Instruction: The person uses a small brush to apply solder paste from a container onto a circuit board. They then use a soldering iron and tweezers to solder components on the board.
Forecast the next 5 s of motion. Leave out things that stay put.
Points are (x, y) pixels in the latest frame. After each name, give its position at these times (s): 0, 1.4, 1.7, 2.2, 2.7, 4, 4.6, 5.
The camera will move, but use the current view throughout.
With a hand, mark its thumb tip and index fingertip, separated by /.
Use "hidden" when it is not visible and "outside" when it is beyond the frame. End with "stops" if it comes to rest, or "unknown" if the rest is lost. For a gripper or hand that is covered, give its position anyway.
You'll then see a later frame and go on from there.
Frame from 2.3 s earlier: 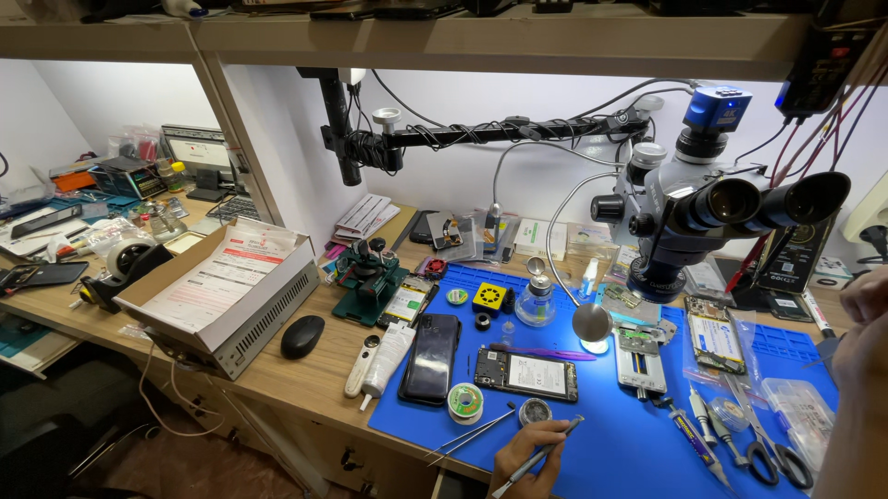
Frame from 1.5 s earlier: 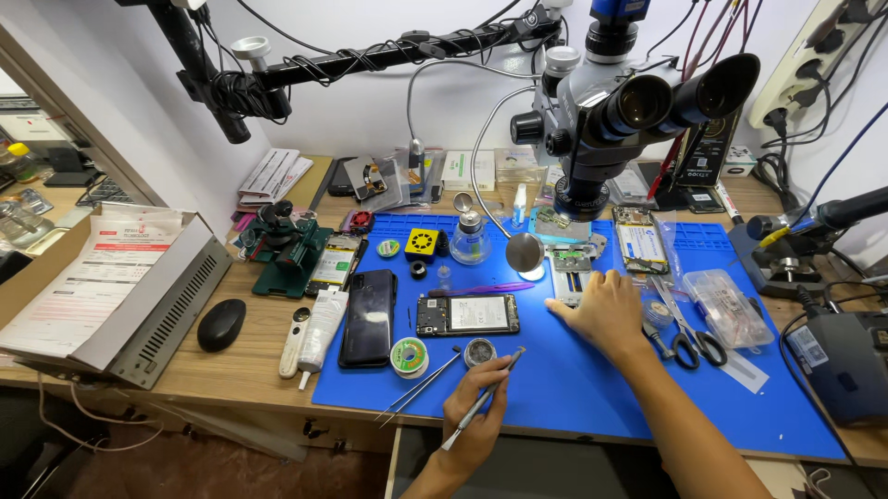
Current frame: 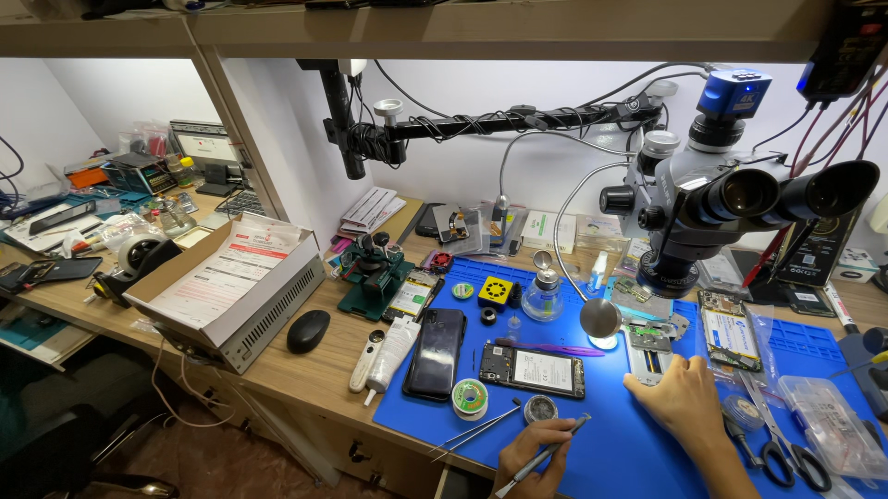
grey PCB holder with green circuit board: (649, 353) (648, 351) (650, 348) (651, 347) (652, 348) (633, 451) stops
right hand: (626, 375)/(674, 371) (628, 376)/(672, 374) (631, 372)/(672, 374) (631, 373)/(672, 375) (633, 370)/(677, 364) (613, 495)/(670, 460) (590, 349)/(608, 311) (589, 328)/(627, 291)

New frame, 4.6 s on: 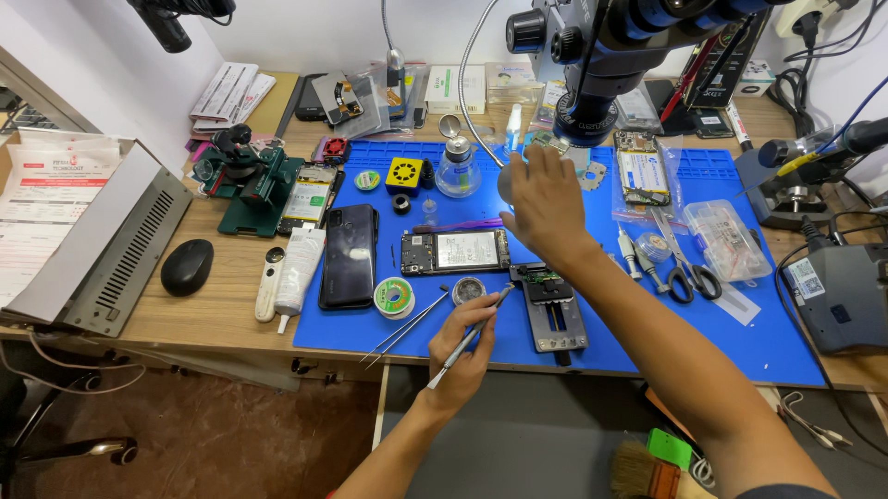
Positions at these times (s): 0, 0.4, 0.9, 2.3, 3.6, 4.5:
silver gooseneck lamp: (511, 183) (522, 163) (506, 185) (527, 117) (487, 166) (485, 169)
right hand: (506, 213)/(520, 169) (501, 192)/(538, 141) (479, 145)/(502, 149) (461, 114)/(484, 112) (479, 133)/(475, 137) (523, 333)/(575, 284)

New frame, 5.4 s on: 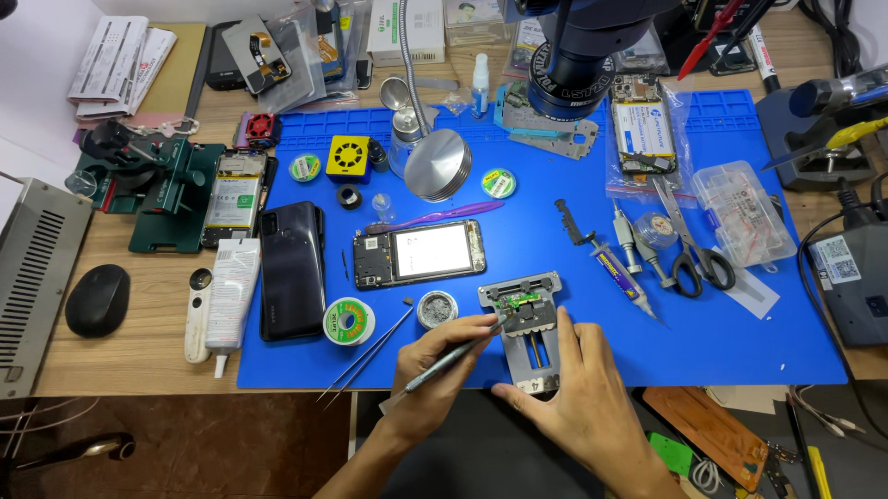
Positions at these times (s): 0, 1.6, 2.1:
right hand: (498, 394)/(565, 307) outside (566, 321)/(564, 304)

